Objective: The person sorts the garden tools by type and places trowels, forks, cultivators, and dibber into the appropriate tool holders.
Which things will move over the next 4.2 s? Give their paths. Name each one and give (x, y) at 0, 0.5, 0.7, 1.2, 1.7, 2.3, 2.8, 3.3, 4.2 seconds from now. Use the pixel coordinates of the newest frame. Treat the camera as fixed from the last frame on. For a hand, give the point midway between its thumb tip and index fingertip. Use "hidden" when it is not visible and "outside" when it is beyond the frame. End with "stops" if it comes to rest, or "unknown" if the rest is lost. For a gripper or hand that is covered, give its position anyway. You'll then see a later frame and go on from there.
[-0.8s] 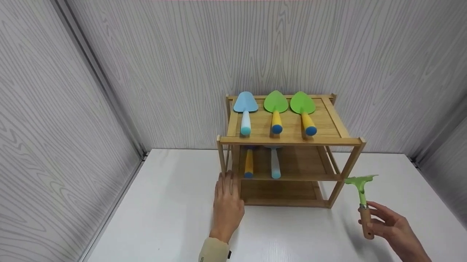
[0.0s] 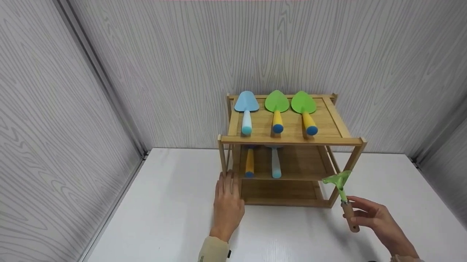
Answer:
green hand rake with wooden handle: (344, 201) (336, 189) (333, 185) (328, 177) (325, 168) (315, 158) (305, 151) (300, 148) (300, 148)
left hand: (235, 181) (234, 180) (234, 180) (235, 180) (235, 180) (233, 177) (234, 178) (233, 179) (206, 184)
right hand: (341, 202) (334, 191) (332, 188) (326, 182) (325, 173) (314, 161) (304, 150) (301, 147) (373, 177)

